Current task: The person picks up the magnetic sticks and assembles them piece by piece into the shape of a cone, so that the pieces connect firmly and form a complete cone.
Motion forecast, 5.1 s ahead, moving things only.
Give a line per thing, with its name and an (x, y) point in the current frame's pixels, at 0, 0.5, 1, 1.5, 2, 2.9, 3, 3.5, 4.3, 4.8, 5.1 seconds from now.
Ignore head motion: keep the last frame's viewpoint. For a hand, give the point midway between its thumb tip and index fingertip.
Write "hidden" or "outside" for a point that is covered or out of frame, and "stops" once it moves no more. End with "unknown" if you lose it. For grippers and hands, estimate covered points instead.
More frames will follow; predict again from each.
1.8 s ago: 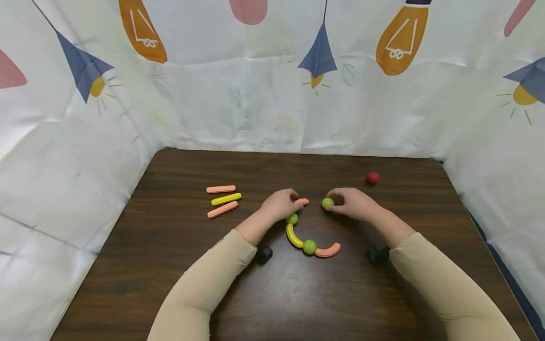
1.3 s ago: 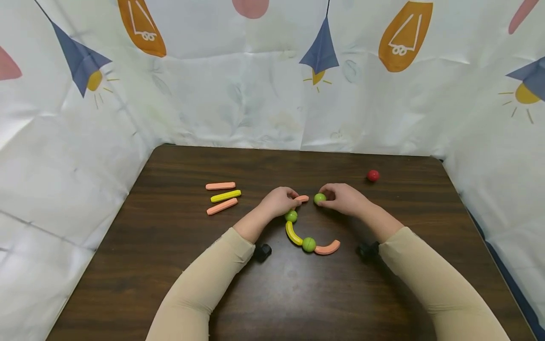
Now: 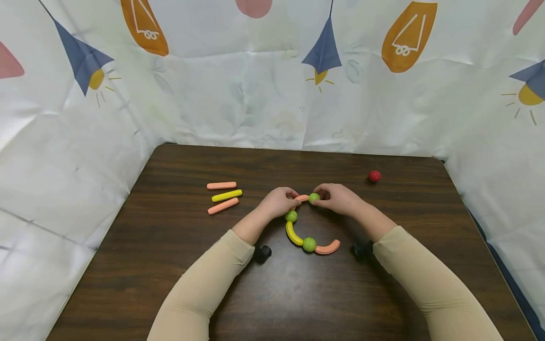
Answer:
green magnetic ball: (314, 199) (315, 199) (314, 199) (314, 199) (315, 200) (318, 208) stops
joined curved magnetic sticks and balls: (292, 235) (292, 235) (292, 235) (292, 235) (293, 236) (300, 239) (300, 239) (301, 239) (301, 238) (304, 241) (306, 240)
right hand: (305, 200) (310, 201) (319, 214) (324, 244) (325, 250) (323, 228) (322, 228) (324, 227) (325, 229) (323, 224) (322, 221)

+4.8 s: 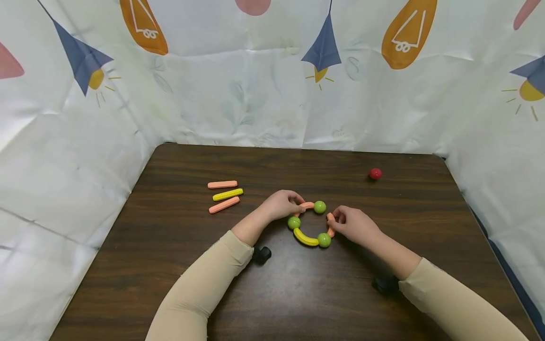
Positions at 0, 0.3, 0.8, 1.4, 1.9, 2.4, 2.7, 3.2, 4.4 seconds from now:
green magnetic ball: (320, 207) (320, 207) (320, 206) (320, 206) (313, 203) (308, 201) stops
left hand: (297, 208) (298, 209) (298, 209) (297, 209) (294, 207) (291, 208) (290, 208) (284, 205) (227, 203)
right hand: (324, 223) (323, 220) (322, 218) (321, 218) (316, 213) (314, 208) stops

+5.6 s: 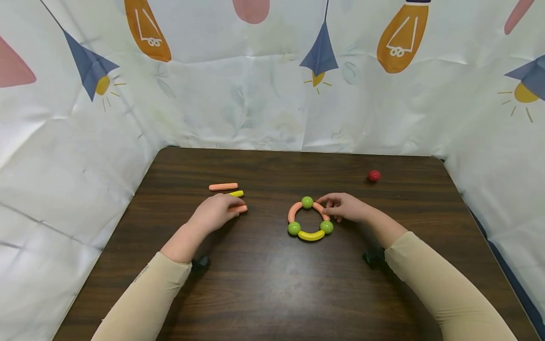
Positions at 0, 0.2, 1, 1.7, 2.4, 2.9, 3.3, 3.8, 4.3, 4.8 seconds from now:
straight pink magnetic stick: (232, 210) (240, 206) (272, 192) (302, 186) (310, 189) stops
left hand: (236, 212) (241, 207) (271, 191) (298, 182) (306, 184) (307, 183) (296, 181) (260, 177) (220, 188) (223, 194)

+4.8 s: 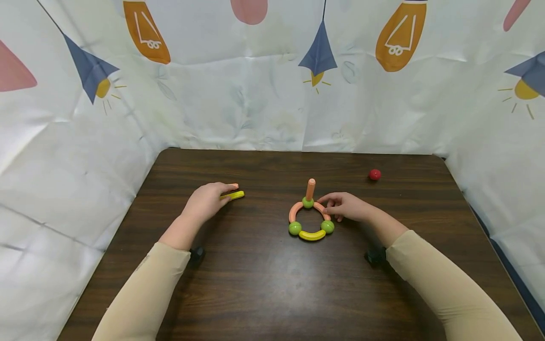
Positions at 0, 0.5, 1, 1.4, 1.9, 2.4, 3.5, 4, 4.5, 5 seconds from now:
straight yellow magnetic stick: (229, 197) (231, 196) (232, 194) (242, 195) (261, 199) (285, 201) (299, 216) (298, 218) stops
left hand: (224, 195) (226, 197) (226, 194) (236, 196) (255, 199) (278, 202) (293, 218) (292, 222) (292, 232) (292, 227)

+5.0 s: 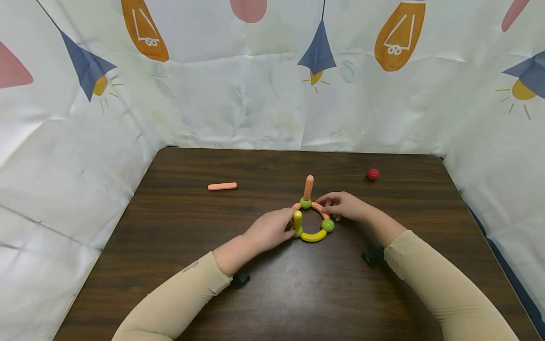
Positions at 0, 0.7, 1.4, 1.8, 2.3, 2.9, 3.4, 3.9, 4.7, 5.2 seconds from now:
joined curved magnetic sticks and balls: (314, 238) (310, 240) (308, 241) (303, 239) (289, 226) (285, 217) stops
straight yellow magnetic stick: (297, 221) (296, 216) (295, 217) (294, 212) (289, 197) (290, 189) stops
left hand: (291, 226) (287, 229) (282, 235) (280, 228) (274, 209) (274, 199) (258, 192) (235, 184) (225, 186) (226, 186)
right hand: (312, 208) (312, 211) (309, 214) (310, 218) (309, 219) (306, 217) stops

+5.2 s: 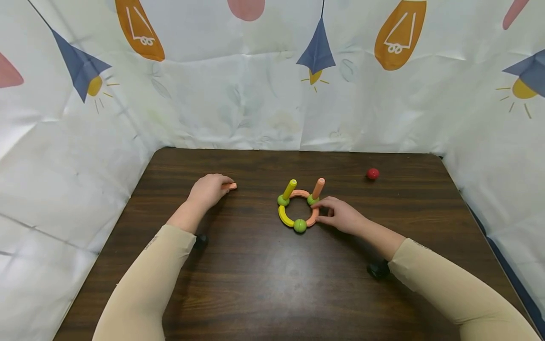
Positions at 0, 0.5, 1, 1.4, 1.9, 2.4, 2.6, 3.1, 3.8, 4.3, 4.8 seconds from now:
straight pink magnetic stick: (225, 188) (230, 189) (247, 198) (269, 205) (295, 209) (301, 211) stops
left hand: (224, 187) (227, 189) (243, 199) (264, 207) (289, 210) (298, 207) (299, 205) (297, 203) (273, 207) (272, 214) (275, 216)

